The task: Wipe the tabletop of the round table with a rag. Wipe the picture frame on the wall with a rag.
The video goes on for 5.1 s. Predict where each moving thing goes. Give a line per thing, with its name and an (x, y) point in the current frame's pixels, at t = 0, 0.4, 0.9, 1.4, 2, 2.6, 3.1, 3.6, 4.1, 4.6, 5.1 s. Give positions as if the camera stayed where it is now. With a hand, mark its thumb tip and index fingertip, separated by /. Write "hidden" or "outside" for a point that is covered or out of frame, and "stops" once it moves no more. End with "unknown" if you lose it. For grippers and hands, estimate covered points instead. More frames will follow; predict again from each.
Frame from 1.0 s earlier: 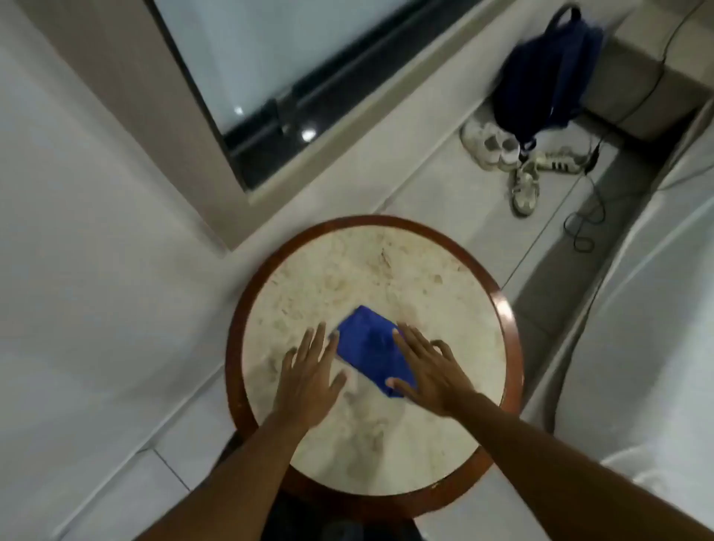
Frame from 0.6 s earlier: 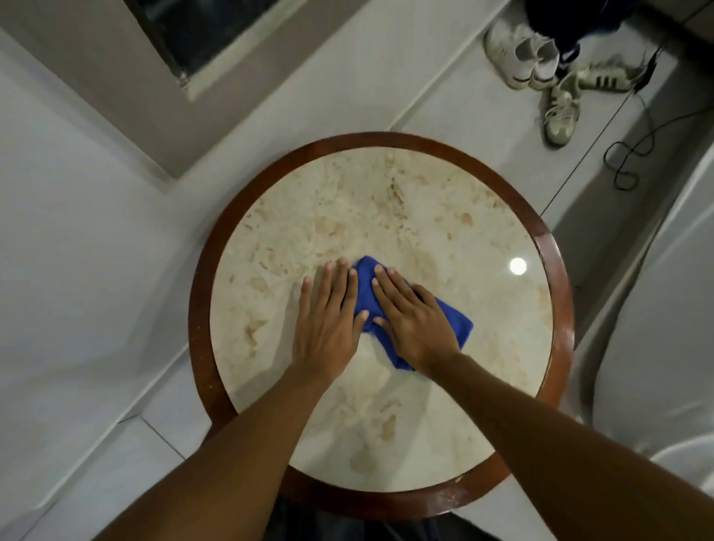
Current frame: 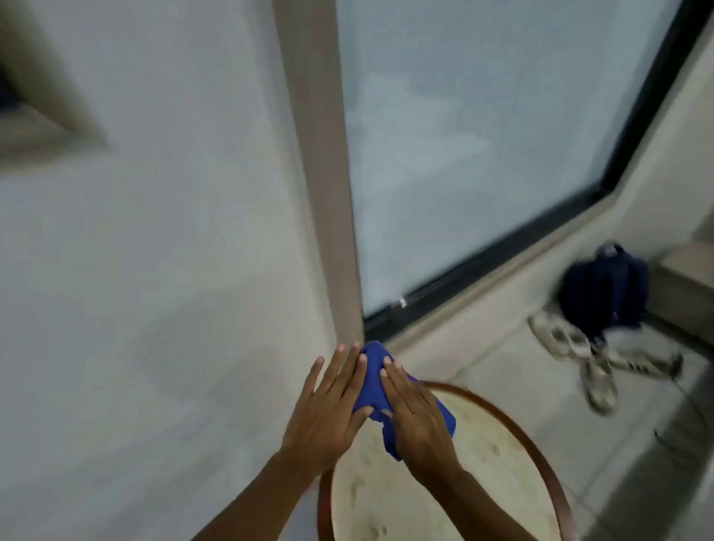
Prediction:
blue cloth rag: (399, 399) (43, 97) outside outside outside hidden outside outside outside outside outside
left hand: (370, 401)/(361, 358) outside outside outside outside outside outside outside outside outside outside
right hand: (382, 418)/(383, 373) (46, 92)/(84, 36) outside unknown

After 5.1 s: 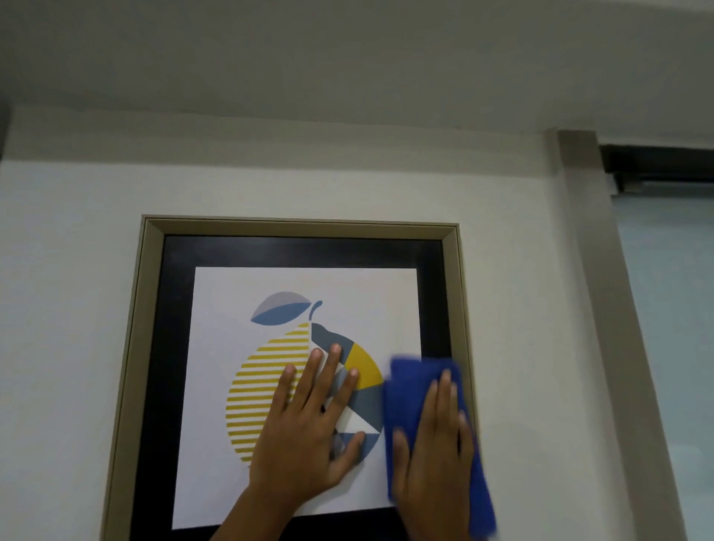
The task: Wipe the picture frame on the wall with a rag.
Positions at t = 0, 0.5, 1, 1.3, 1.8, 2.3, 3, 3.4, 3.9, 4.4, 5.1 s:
blue cloth rag: (436, 446) (431, 326) (363, 499) (362, 496) (373, 491) (435, 472) (443, 474) (428, 292) (432, 370) (303, 294) (456, 485)
left hand: (362, 431)/(348, 365) (330, 456)/(317, 390) (299, 466)/(292, 406) (295, 465)/(291, 407) (300, 466)/(294, 406) (298, 468)/(291, 407) (298, 474)/(294, 409) (306, 477)/(295, 409) (308, 464)/(290, 414) (309, 470)/(292, 410) (331, 497)/(313, 428)
right hand: (395, 424)/(437, 380) (402, 312)/(433, 278) (327, 475)/(368, 439) (338, 484)/(366, 436) (327, 478)/(366, 433) (409, 469)/(432, 420) (405, 478)/(425, 426) (398, 278)/(428, 241) (394, 348)/(428, 315) (283, 288)/(293, 254) (427, 470)/(442, 431)

